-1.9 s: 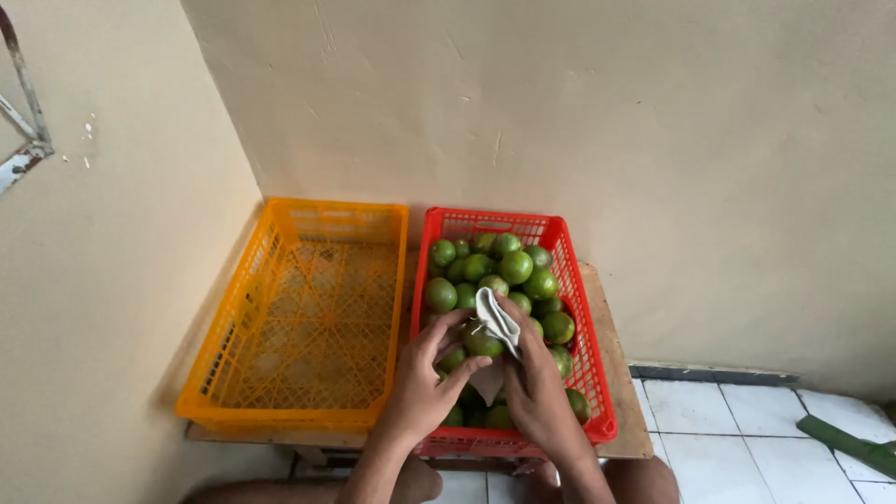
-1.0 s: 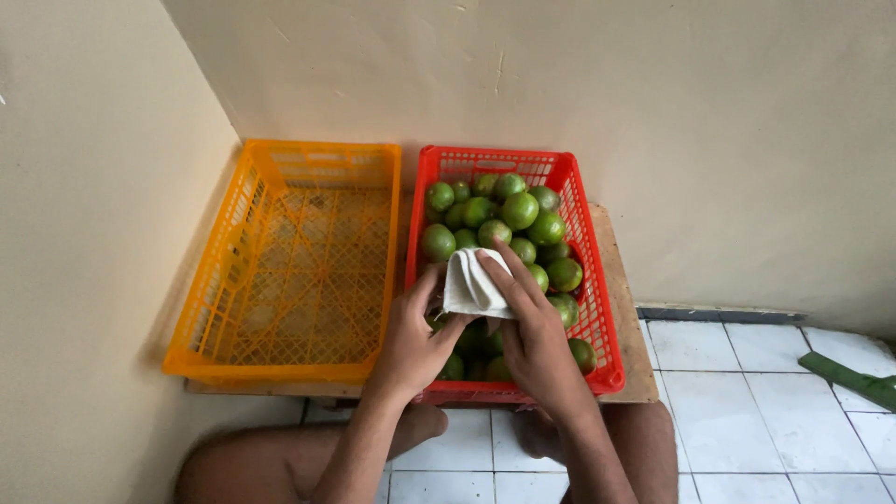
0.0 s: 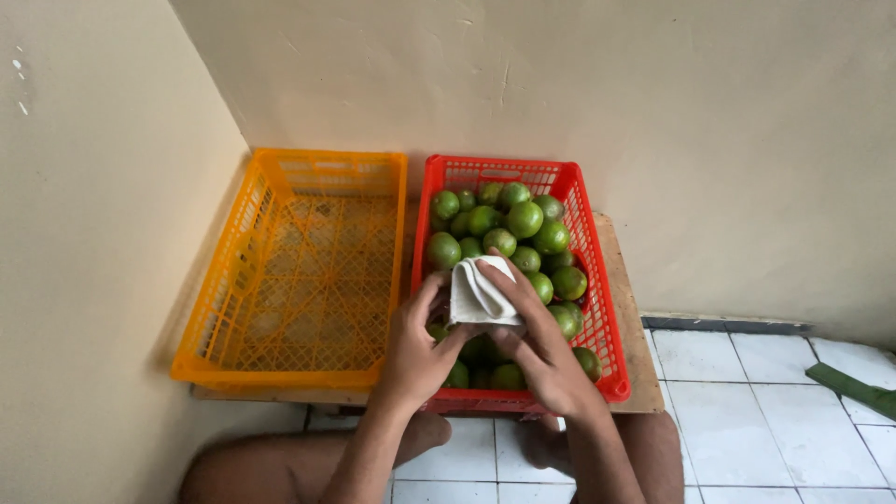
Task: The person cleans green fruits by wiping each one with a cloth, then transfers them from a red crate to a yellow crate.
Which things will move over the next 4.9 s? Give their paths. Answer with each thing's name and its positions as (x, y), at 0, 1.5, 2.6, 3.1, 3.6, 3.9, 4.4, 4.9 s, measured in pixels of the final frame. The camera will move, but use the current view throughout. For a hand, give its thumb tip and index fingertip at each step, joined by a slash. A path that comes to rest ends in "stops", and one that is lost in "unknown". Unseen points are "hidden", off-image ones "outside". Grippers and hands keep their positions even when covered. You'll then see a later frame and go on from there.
white cloth with black lettering: (483, 291) (510, 294) (506, 298) (512, 294) (509, 293) (509, 282) (505, 286) (505, 294)
left hand: (475, 329)/(459, 276) (485, 333)/(474, 280) (491, 328)/(480, 278) (492, 328)/(473, 261) (491, 324)/(466, 280) (492, 324)/(477, 274) (488, 324)/(467, 268) (485, 325)/(469, 275)
right hand: (493, 340)/(478, 268) (497, 320)/(493, 271) (494, 329)/(478, 293) (503, 310)/(492, 268) (500, 324)/(494, 268) (511, 302)/(504, 257) (505, 309)/(499, 255) (500, 318)/(494, 266)

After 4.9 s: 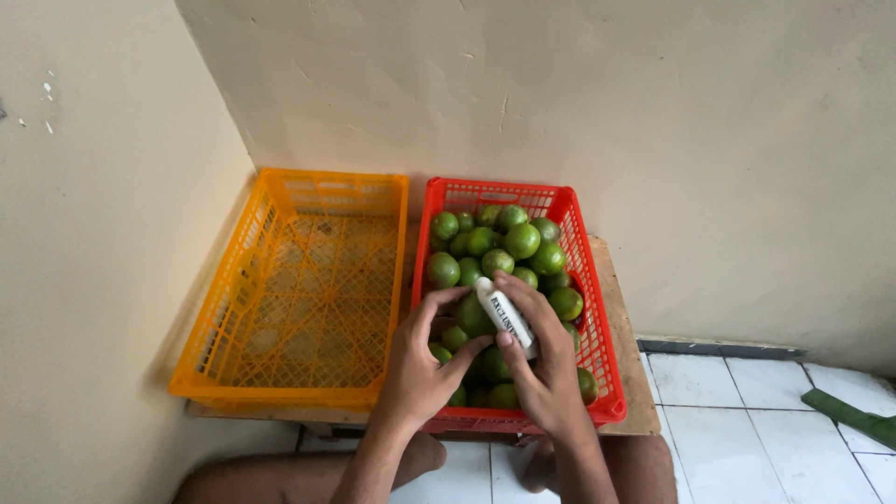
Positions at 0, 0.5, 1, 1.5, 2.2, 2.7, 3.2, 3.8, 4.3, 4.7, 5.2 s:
white cloth with black lettering: (504, 314) (506, 312) (502, 314) (510, 300) (511, 297) (507, 302) (499, 309) (495, 305) (506, 298) (515, 294) (492, 307)
right hand: (499, 337)/(493, 285) (499, 338)/(493, 288) (495, 343)/(490, 289) (507, 324)/(506, 274) (508, 322)/(511, 272) (503, 330)/(505, 277) (496, 346)/(492, 288) (502, 349)/(491, 289) (507, 329)/(507, 273) (522, 332)/(526, 271) (509, 355)/(492, 297)

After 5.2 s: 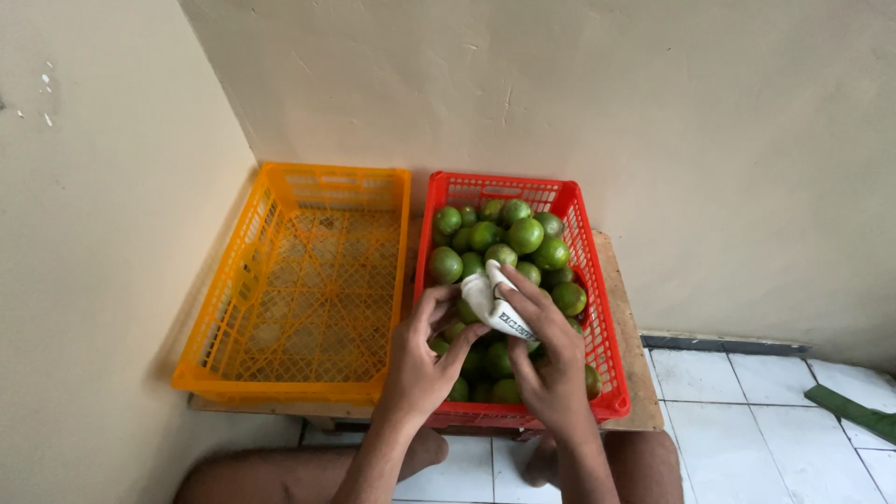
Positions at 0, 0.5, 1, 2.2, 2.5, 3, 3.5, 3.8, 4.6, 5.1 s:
green citrus fruit: (473, 307) (481, 305) (478, 309) (484, 304) (480, 299) (482, 301) (476, 303) (494, 312) (514, 304) (509, 306)
white cloth with black lettering: (496, 300) (522, 289) (503, 304) (515, 291) (511, 290) (517, 291) (505, 295) (495, 278) (493, 300) (497, 295)
left hand: (485, 331)/(466, 292) (493, 337)/(471, 284) (490, 339)/(467, 293) (490, 332)/(473, 281) (485, 332)/(462, 276) (491, 331)/(467, 285) (483, 331)/(478, 279) (490, 339)/(494, 294) (486, 346)/(506, 282) (495, 338)/(517, 298)
right hand: (512, 348)/(496, 290) (532, 327)/(530, 273) (493, 330)/(497, 275) (511, 316)/(516, 264) (509, 315)/(515, 263) (514, 312)/(522, 264) (501, 315)/(502, 265) (477, 338)/(494, 280) (503, 335)/(514, 277) (499, 332)/(514, 280)

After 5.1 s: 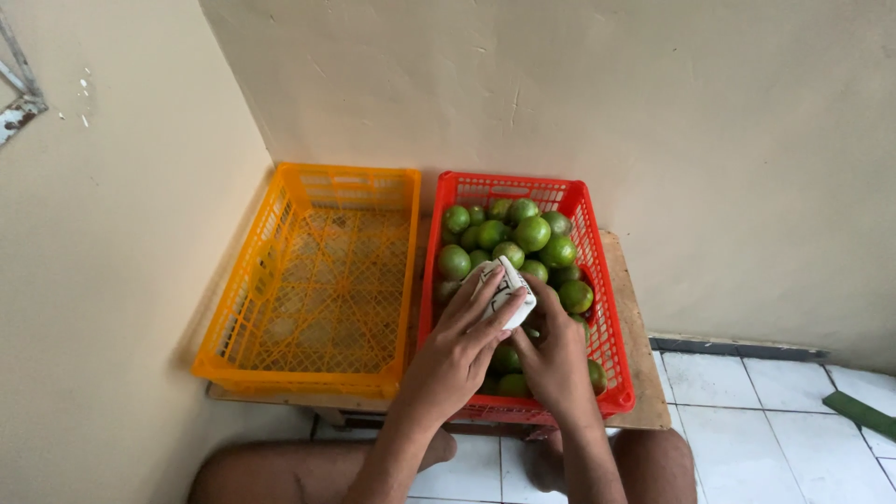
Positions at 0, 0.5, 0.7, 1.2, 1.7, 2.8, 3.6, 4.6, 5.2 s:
left hand: (503, 334)/(525, 294) (512, 336)/(508, 282) (501, 330)/(520, 299) (506, 333)/(544, 328) (498, 330)/(536, 315) (487, 320)/(529, 303) (494, 326)/(535, 312) (514, 329)/(505, 273) (486, 318)/(514, 291)

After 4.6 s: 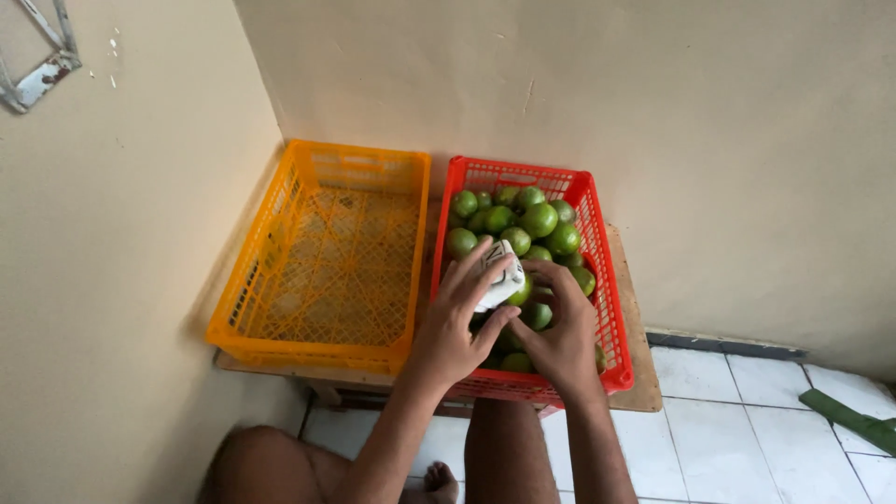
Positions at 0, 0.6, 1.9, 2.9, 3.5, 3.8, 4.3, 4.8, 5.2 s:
left hand: (517, 307)/(512, 253) (491, 296)/(520, 269) (504, 313)/(524, 287) (499, 310)/(518, 278) (500, 303)/(523, 274) (501, 303)/(522, 273) (499, 307)/(517, 273) stops

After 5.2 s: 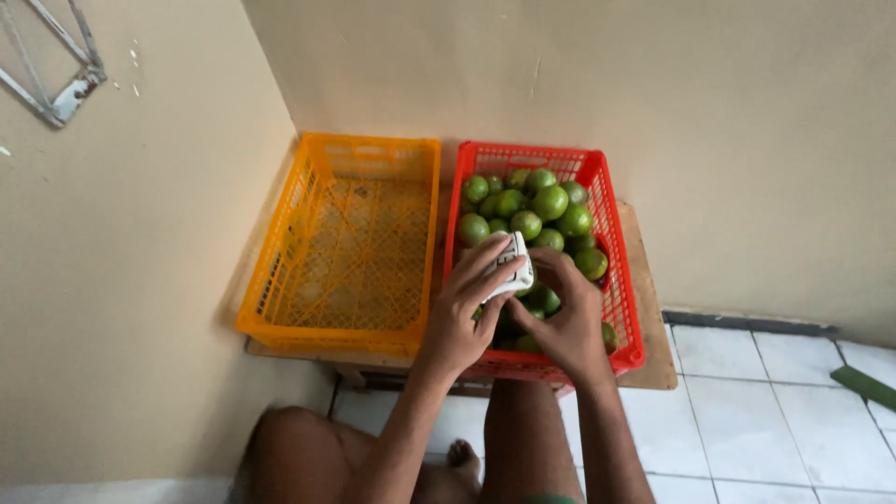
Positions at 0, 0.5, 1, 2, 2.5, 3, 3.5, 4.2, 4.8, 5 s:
green citrus fruit: (525, 279) (527, 280) hidden hidden (530, 280) (539, 288) (548, 299) (488, 283) (394, 297) hidden
white cloth with black lettering: (508, 265) (511, 264) (524, 278) (530, 284) (499, 291) (508, 283) (526, 270) (373, 288) (338, 284) (341, 285)
left hand: (511, 287)/(527, 255) (513, 284)/(528, 254) (519, 299)/(551, 289) (527, 305)/(560, 306) (502, 286)/(495, 256) (508, 275)/(510, 245) (528, 286)/(552, 271) (358, 284)/(361, 261) (334, 286)/(334, 266) (337, 285)/(337, 267)
right hand: (506, 300)/(523, 253) (509, 298)/(529, 253) (518, 294)/(528, 256) (520, 301)/(523, 257) (514, 305)/(541, 254) (527, 315)/(557, 267) (515, 307)/(538, 267) (478, 305)/(500, 260) (403, 309)/(385, 284) (419, 310)/(411, 302)

